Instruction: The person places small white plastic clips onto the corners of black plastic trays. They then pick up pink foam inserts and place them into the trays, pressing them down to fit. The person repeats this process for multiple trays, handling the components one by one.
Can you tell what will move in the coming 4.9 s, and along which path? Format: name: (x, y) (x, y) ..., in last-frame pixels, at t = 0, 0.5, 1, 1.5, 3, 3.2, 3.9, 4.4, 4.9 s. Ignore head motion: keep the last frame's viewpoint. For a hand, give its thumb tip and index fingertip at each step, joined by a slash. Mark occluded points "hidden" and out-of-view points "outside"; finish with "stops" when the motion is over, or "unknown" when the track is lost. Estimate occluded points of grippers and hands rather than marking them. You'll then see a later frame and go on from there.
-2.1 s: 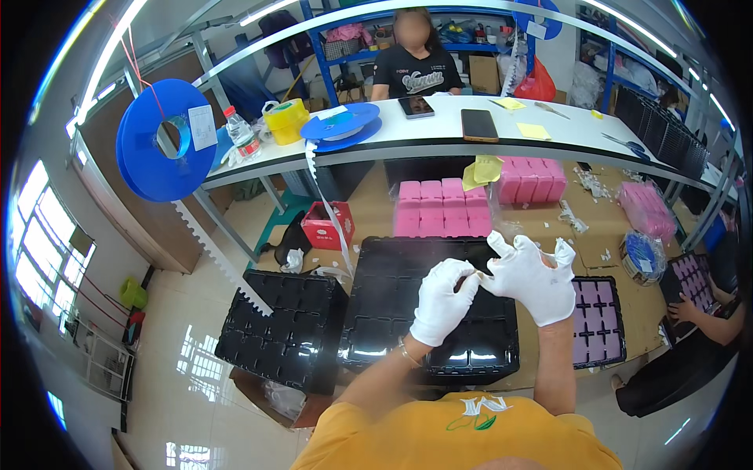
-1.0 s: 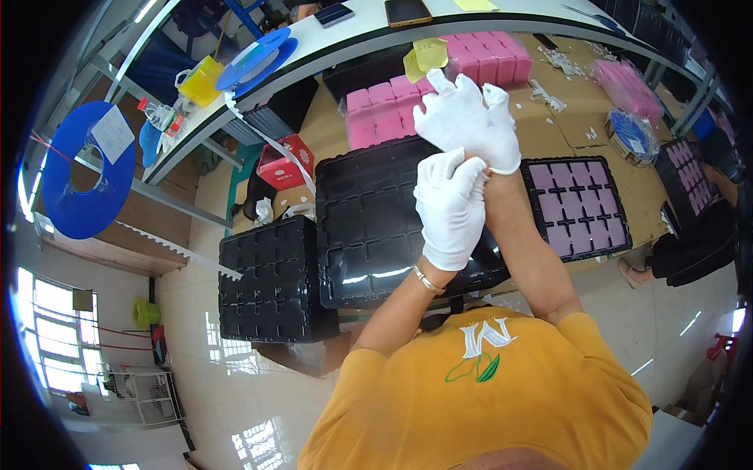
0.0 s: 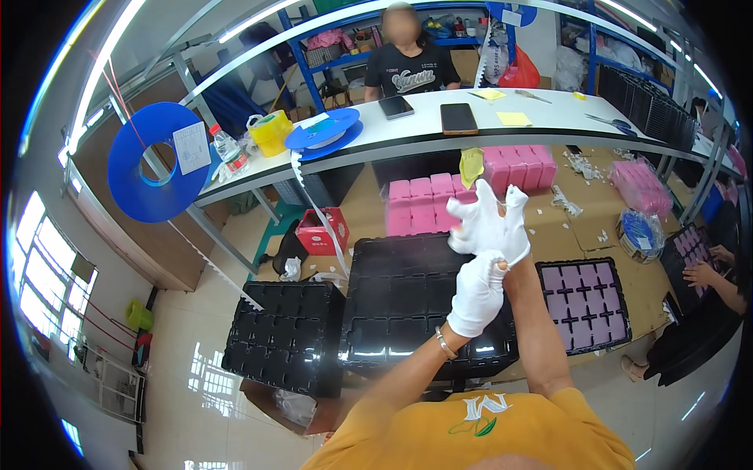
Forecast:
left hand: (502, 262)/(502, 261) (513, 287)/(516, 284) (511, 305)/(515, 299) (512, 321)/(518, 315) (448, 250)/(453, 250) (448, 254)/(452, 254) (527, 322)/(524, 283) (498, 268)/(506, 261) (518, 283)/(522, 281)
right hand: (518, 187)/(476, 184) (532, 197)/(491, 188) (530, 201)/(479, 183) (534, 211)/(486, 186) (525, 227)/(480, 202) (509, 226)/(475, 211) (519, 196)/(506, 175) (498, 205)/(504, 184) (483, 213)/(489, 200)

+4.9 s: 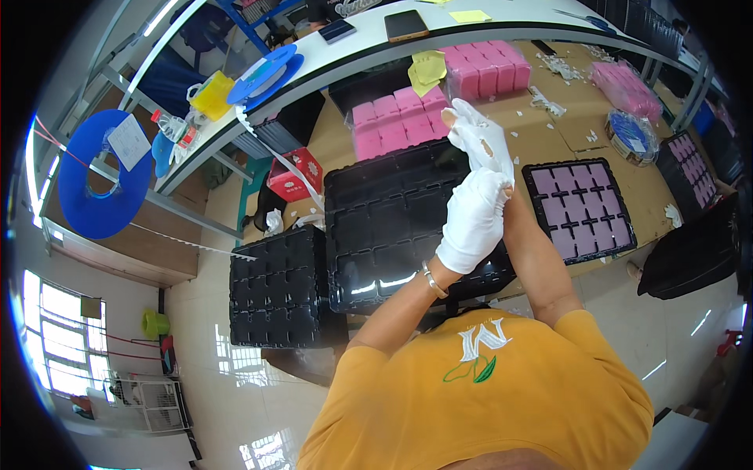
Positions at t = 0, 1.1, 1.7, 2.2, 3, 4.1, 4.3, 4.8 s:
left hand: (503, 188)/(507, 184) (505, 187)/(494, 200) (511, 206)/(500, 215) (463, 139)/(458, 120) (444, 172)/(430, 147) (394, 174)/(401, 172) (384, 187)/(390, 189) (381, 172)/(379, 164)
right hand: (450, 116)/(455, 103) (560, 106)/(497, 74) (583, 113)/(515, 58) (564, 122)/(467, 90) (559, 124)/(446, 79) (424, 262)/(394, 165) (484, 191)/(421, 107) (406, 155)/(425, 96)

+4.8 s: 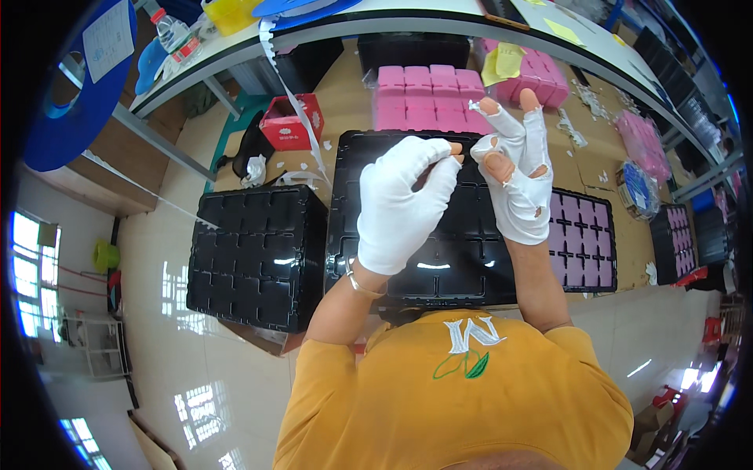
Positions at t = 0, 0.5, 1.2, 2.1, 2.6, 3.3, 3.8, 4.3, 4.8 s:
left hand: (453, 160)/(454, 150) (463, 163)/(459, 157) (459, 174)/(460, 167) (442, 185)/(429, 176) (431, 150)/(430, 140) (452, 167)/(448, 155) (411, 146)/(418, 143) (410, 182)/(405, 165) (410, 185)/(403, 178)
right hand: (492, 152)/(519, 93) (482, 157)/(513, 100) (516, 148)/(500, 102) (504, 167)/(470, 118) (559, 143)/(470, 107) (548, 153)/(469, 112) (533, 170)/(460, 122) (560, 155)/(472, 110) (535, 189)/(451, 124)

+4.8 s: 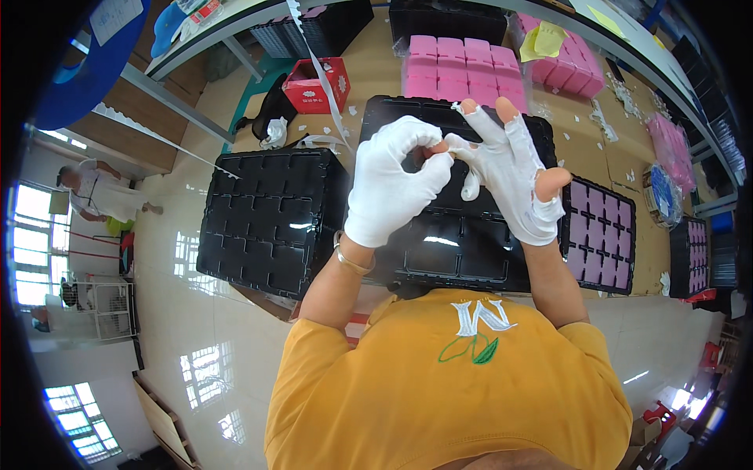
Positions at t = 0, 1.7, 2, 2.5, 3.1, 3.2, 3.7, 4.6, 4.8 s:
left hand: (442, 157)/(437, 148) (439, 143)/(446, 141) (433, 143)/(439, 136) (451, 153)/(464, 149) (447, 146)/(451, 146) (443, 142)/(447, 143) (433, 136)/(432, 127) (491, 170)/(497, 155) (478, 139)/(490, 123)
right hand: (576, 178)/(490, 98) (485, 162)/(506, 107) (500, 145)/(515, 97) (496, 150)/(507, 104) (486, 155)/(504, 109) (489, 155)/(505, 108) (544, 136)/(488, 104) (592, 159)/(571, 135) (595, 152)/(571, 117)

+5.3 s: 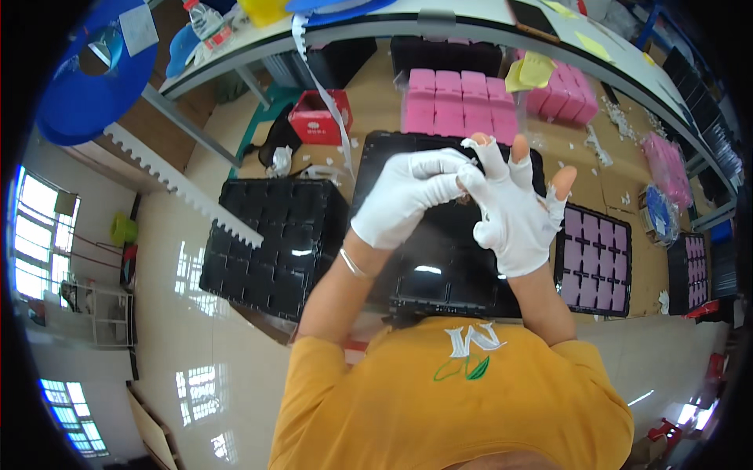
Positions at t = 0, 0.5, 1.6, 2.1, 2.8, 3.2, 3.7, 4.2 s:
left hand: (464, 179)/(473, 177) (471, 181)/(472, 183) (470, 179)/(465, 175) (471, 182)/(471, 179) (463, 164)/(470, 150) (475, 175)/(473, 162) (438, 177)/(449, 129) (484, 178)/(491, 169)
right hand: (576, 169)/(521, 130) (576, 171)/(515, 131) (590, 206)/(518, 128) (588, 189)/(521, 121) (572, 186)/(496, 133) (568, 198)/(491, 148) (557, 184)/(456, 148) (567, 191)/(454, 154)

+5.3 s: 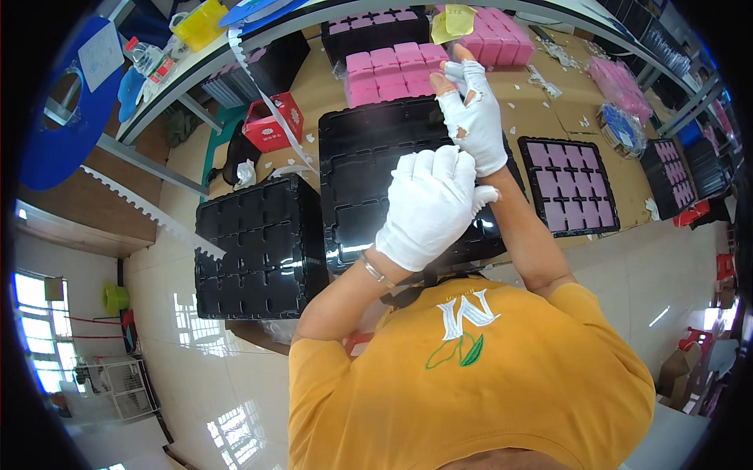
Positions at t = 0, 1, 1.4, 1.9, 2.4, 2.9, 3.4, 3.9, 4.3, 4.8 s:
black tray filled with pink foam inserts: (568, 186) (568, 186) (568, 186) (568, 186) (568, 186) (558, 195) (567, 177) (527, 138) stops
strip of white plastic clips: (252, 80) (252, 80) (252, 80) (252, 80) (252, 80) (252, 80) (252, 80) (252, 80) (253, 88) (250, 107)
left hand: (475, 183)/(464, 169) (539, 157)/(534, 157) (549, 151)/(549, 167) (595, 187)/(591, 193) (522, 209)/(517, 215) (388, 229)/(389, 232) (327, 198)/(322, 189) (272, 101)/(256, 98) (255, 95)/(259, 89) (249, 120)/(252, 113)
right hand: (429, 78)/(451, 52) (626, 84)/(577, 27) (609, 94)/(573, 48) (668, 123)/(633, 62) (644, 209)/(639, 200) (573, 237)/(585, 242) (598, 216)/(598, 216) (552, 146)/(551, 142) (492, 97)/(489, 90) (273, 7)/(279, 1)

